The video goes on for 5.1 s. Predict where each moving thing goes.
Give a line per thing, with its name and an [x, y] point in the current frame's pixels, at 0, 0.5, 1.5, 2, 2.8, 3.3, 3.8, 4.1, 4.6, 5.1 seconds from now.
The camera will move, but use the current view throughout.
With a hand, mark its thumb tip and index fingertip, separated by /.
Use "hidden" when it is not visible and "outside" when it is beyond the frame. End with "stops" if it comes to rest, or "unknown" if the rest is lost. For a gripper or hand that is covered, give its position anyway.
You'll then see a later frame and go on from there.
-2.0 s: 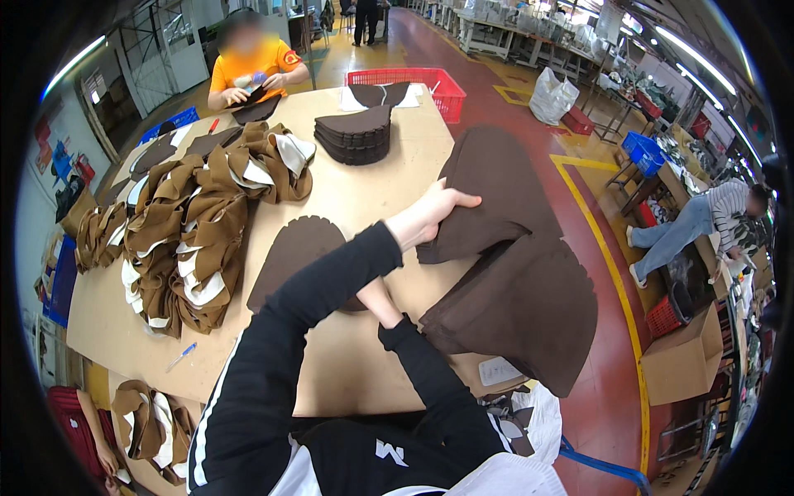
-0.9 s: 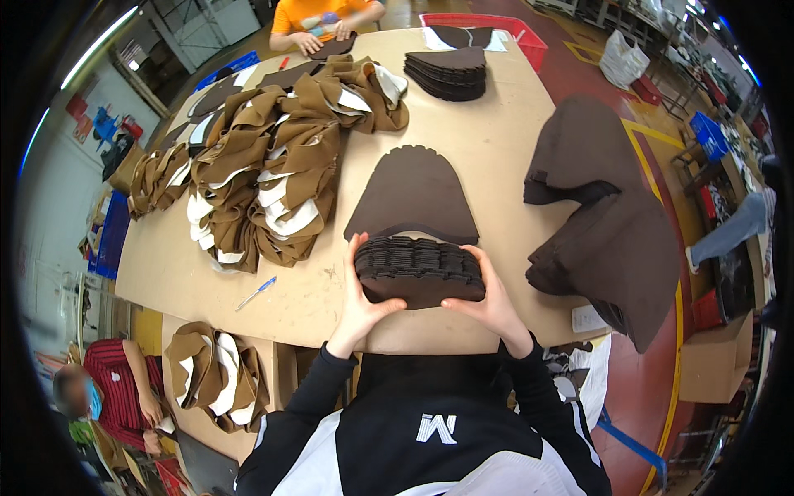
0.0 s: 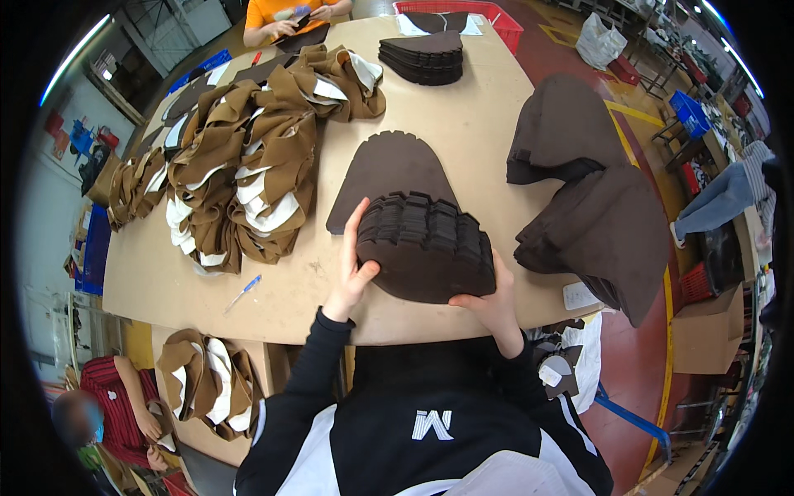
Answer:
stack of dark brown shoe pieces with white patch: [426, 248] [431, 258] [453, 212] [455, 226] [464, 229] [468, 229] [473, 229] stops
left hand: [377, 270]/[366, 206] [393, 274]/[382, 240] [437, 294]/[444, 252] [455, 301]/[449, 244] stops
right hand: [446, 291]/[470, 251] [455, 274]/[477, 240] [477, 205]/[497, 170] [479, 249]/[501, 204] [488, 242]/[503, 221] [489, 240]/[495, 227] [490, 242]/[490, 229] [482, 242]/[489, 229] [482, 242]/[484, 230] [472, 242]/[477, 228]

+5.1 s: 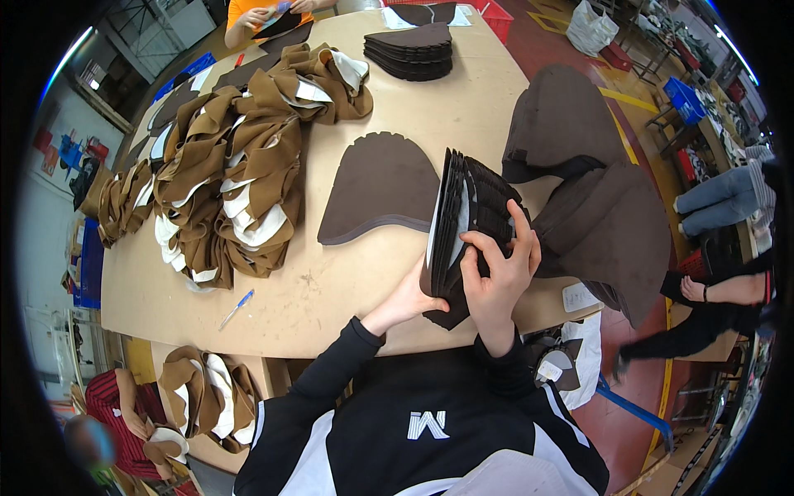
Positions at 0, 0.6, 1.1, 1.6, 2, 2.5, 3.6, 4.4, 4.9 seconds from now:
stack of dark brown shoe pieces with white patch: [469, 228] [472, 224] [473, 223] [472, 240] [512, 265] [423, 310] [385, 182] stops
left hand: [452, 314]/[441, 244] [453, 315]/[442, 245] [456, 315]/[443, 243] [456, 314]/[439, 241] [466, 353]/[460, 270] [382, 310]/[380, 286] [297, 200]/[315, 192] [290, 202]/[301, 190] [289, 202]/[301, 190]
right hand: [467, 251]/[472, 238] [466, 253]/[469, 239] [464, 251]/[466, 234] [465, 284]/[533, 248] [495, 318]/[539, 288] [463, 310]/[478, 274] [497, 366]/[477, 347] outside outside

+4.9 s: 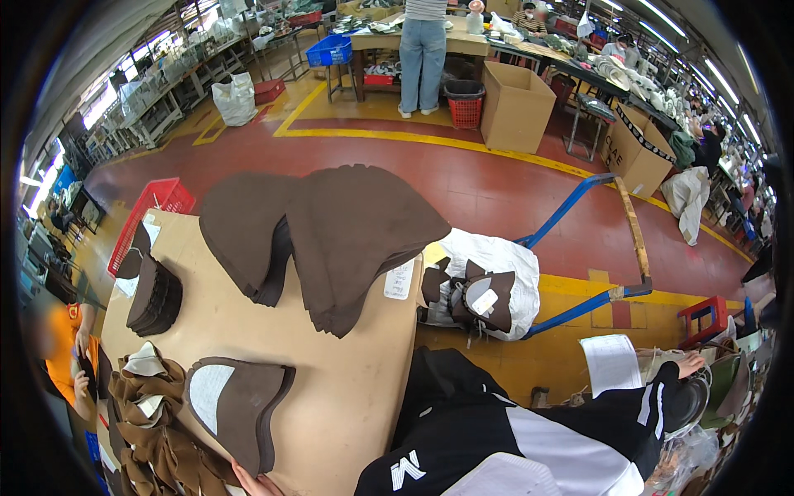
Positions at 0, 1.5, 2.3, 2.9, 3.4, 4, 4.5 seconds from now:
bunch of white plastic ribbons: [680, 366] [724, 337] [287, 474] [250, 484] [269, 486] [271, 495] [271, 495]
left hand: [234, 469]/[228, 455] [238, 382]/[235, 370] [345, 458]/[288, 457] [200, 444]/[168, 436] [272, 482]/[258, 477] outside outside

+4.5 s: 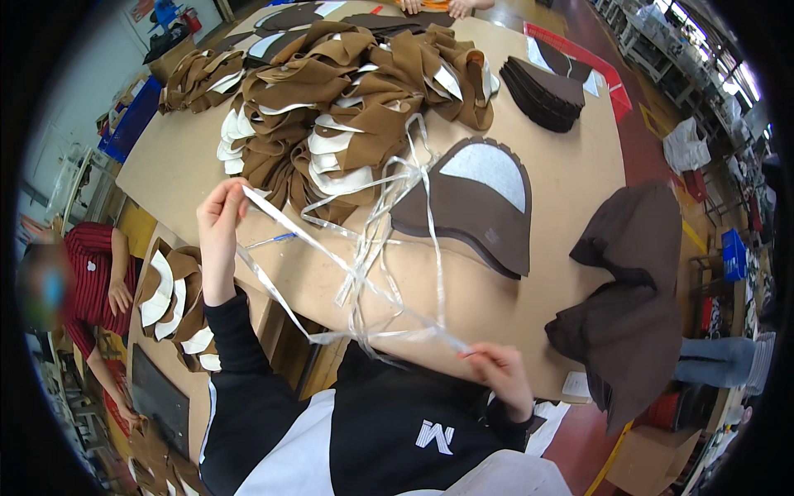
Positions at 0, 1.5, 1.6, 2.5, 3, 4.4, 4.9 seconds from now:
stack of dark brown shoe pieces with white patch: [471, 202] [471, 202] [471, 202] [463, 262] [465, 278] [461, 276] [450, 298]
flat stack of dark brown shoe pieces: hidden hidden hidden [449, 301] [444, 316] [444, 316] [432, 335]
single white plastic ribbon: [347, 267] [489, 201] [484, 193] [466, 260] [470, 275] [472, 264] [455, 294]
left hand: [245, 196]/[254, 191] [433, 188]/[430, 198] [427, 176]/[421, 184] [409, 234]/[408, 233] [397, 320]/[423, 245] [413, 238]/[413, 248] [400, 263]/[402, 266]
right hand: [466, 359]/[456, 356] [545, 225]/[549, 226] [539, 219]/[542, 221] [523, 284]/[516, 289] [469, 365]/[518, 300] [526, 308]/[515, 306] [511, 337]/[500, 328]

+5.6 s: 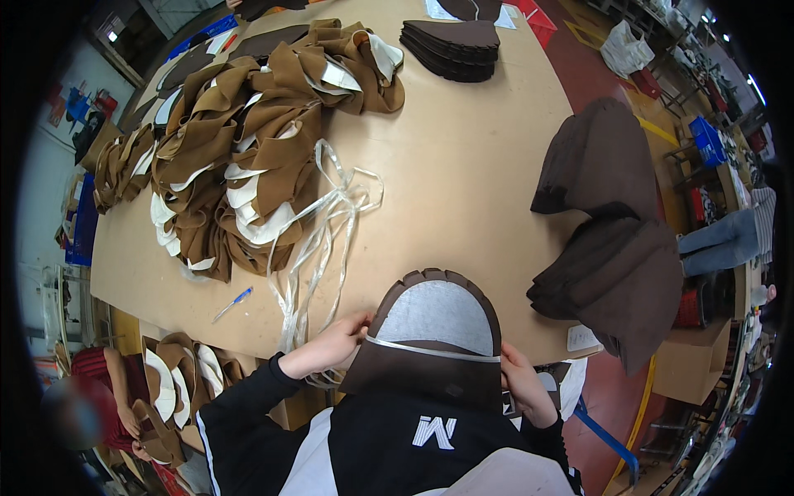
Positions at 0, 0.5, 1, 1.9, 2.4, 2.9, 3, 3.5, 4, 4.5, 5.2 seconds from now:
stack of dark brown shoe pieces with white patch: [429, 340] [433, 293] [432, 302] [430, 336] stops
single white plastic ribbon: [433, 352] [434, 294] [396, 290] [296, 277] [505, 269] [460, 282] [460, 279] [476, 272] [544, 272] [496, 295] [466, 281]
left hand: [368, 329]/[383, 322] [365, 290]/[379, 280] [336, 291]/[354, 286] [245, 247]/[255, 239] [507, 265]/[497, 274] [444, 252]/[448, 256] [431, 261]/[438, 265] [417, 287]/[424, 282] [522, 243]/[529, 263] [465, 296]/[459, 286] [479, 256]/[475, 267]
right hand: [497, 351]/[482, 352] [506, 299]/[492, 293] [530, 293]/[509, 281] [519, 270]/[516, 260] [533, 271]/[539, 247] [504, 288]/[492, 304] [525, 272]/[511, 284] [579, 235]/[560, 239] [553, 294]/[535, 296] [546, 292]/[530, 289] [473, 276]/[462, 271]

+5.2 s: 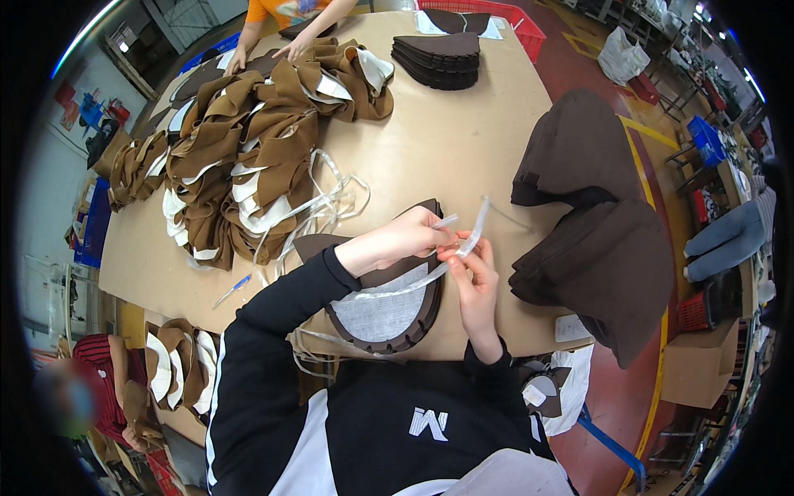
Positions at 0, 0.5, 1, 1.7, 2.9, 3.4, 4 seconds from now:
single white plastic ribbon: [444, 264] [432, 259] [322, 186] [372, 199] [338, 189] [359, 231] [381, 251]
left hand: [456, 240]/[453, 252] [459, 206]/[466, 215] [363, 207]/[380, 210] [398, 224]/[403, 232] [286, 165]/[293, 171] [336, 228]/[345, 233] [292, 237]/[271, 202]
right hand: [451, 259]/[441, 255] [429, 264]/[429, 255] [288, 244]/[288, 242] [400, 155]/[395, 157] [309, 227]/[304, 237] [373, 219]/[366, 217] [415, 230]/[411, 232]

